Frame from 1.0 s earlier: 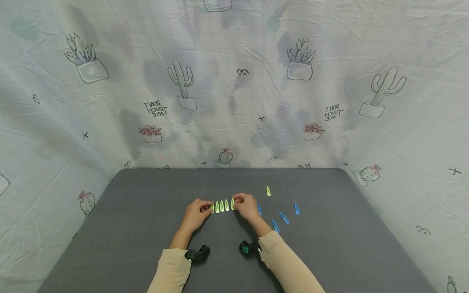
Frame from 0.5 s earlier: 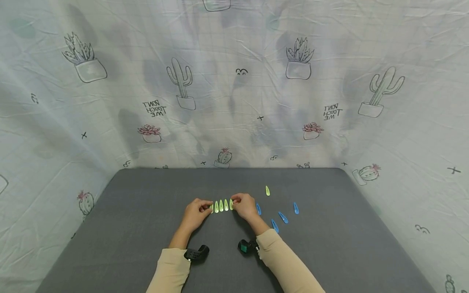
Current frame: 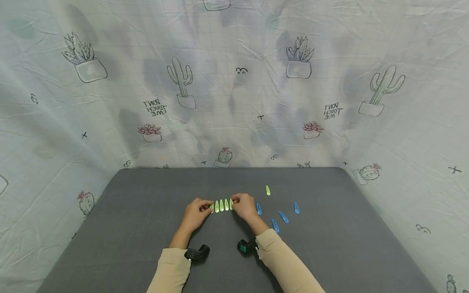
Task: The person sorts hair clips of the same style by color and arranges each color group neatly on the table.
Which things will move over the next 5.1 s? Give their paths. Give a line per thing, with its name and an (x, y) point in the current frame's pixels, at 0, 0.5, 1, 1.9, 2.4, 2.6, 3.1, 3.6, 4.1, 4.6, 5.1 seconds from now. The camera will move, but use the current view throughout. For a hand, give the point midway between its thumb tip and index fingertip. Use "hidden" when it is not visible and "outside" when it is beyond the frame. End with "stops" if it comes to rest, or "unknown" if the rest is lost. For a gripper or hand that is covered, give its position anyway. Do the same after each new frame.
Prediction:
right hand: (230, 204) (231, 203) (240, 197) (266, 194) (270, 194) (270, 192) (268, 192) stops

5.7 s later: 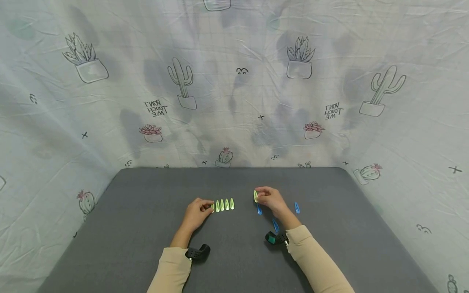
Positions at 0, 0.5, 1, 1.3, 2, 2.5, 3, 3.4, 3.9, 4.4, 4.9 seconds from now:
green snap hair clip: (256, 196) (242, 199) (238, 202) stops
left hand: (210, 208) (211, 208) (211, 208) (211, 208) (211, 207) (211, 207) (212, 204) (230, 203) (259, 207) stops
right hand: (254, 196) (241, 199) (236, 201) (235, 202) (235, 201) (237, 200) (243, 196) (260, 196) (290, 201) (300, 206) (297, 206)

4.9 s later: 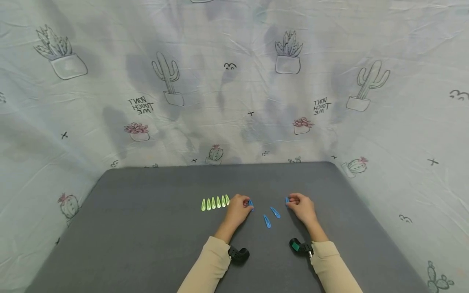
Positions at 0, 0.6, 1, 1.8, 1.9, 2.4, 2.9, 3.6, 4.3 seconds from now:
blue snap hair clip: (251, 204) (250, 204) (249, 203) (243, 206) (238, 207) (207, 207) (201, 216) (201, 219) (201, 221)
left hand: (250, 205) (248, 205) (247, 204) (239, 206) (236, 206) (203, 208) (196, 217) (195, 219) (199, 221)

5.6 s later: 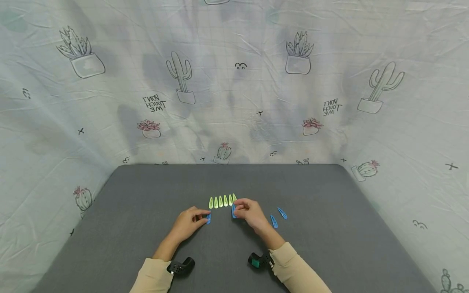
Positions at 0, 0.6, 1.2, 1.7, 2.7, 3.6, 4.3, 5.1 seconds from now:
blue snap hair clip: (234, 212) (217, 215) stops
blue snap hair clip: (282, 213) (282, 213) (282, 213) (282, 213) hidden (281, 212) (281, 211) (261, 211)
right hand: (231, 210) (214, 214) (213, 214) (224, 209) (261, 206) (280, 211) (279, 210) (260, 210)

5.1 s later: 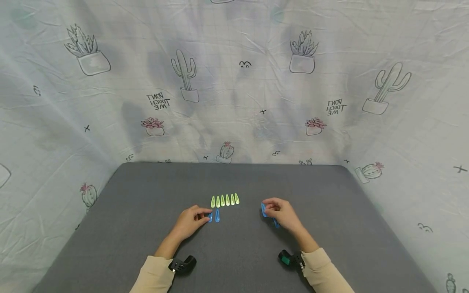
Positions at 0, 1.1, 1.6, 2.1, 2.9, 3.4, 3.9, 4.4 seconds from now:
blue snap hair clip: (264, 210) (226, 214) stops
right hand: (262, 209) (224, 213) (223, 213) (223, 214) (235, 207) (251, 208) (267, 211) (274, 216)

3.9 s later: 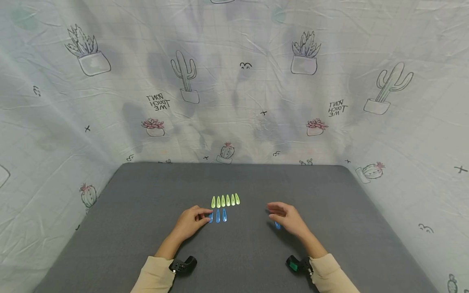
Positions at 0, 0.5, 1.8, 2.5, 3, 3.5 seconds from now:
blue snap hair clip: (277, 225) (276, 222) (274, 217) (261, 215) (239, 213) (230, 212)
right hand: (267, 212) (275, 217) (272, 215) (258, 213) (237, 212) (228, 210)

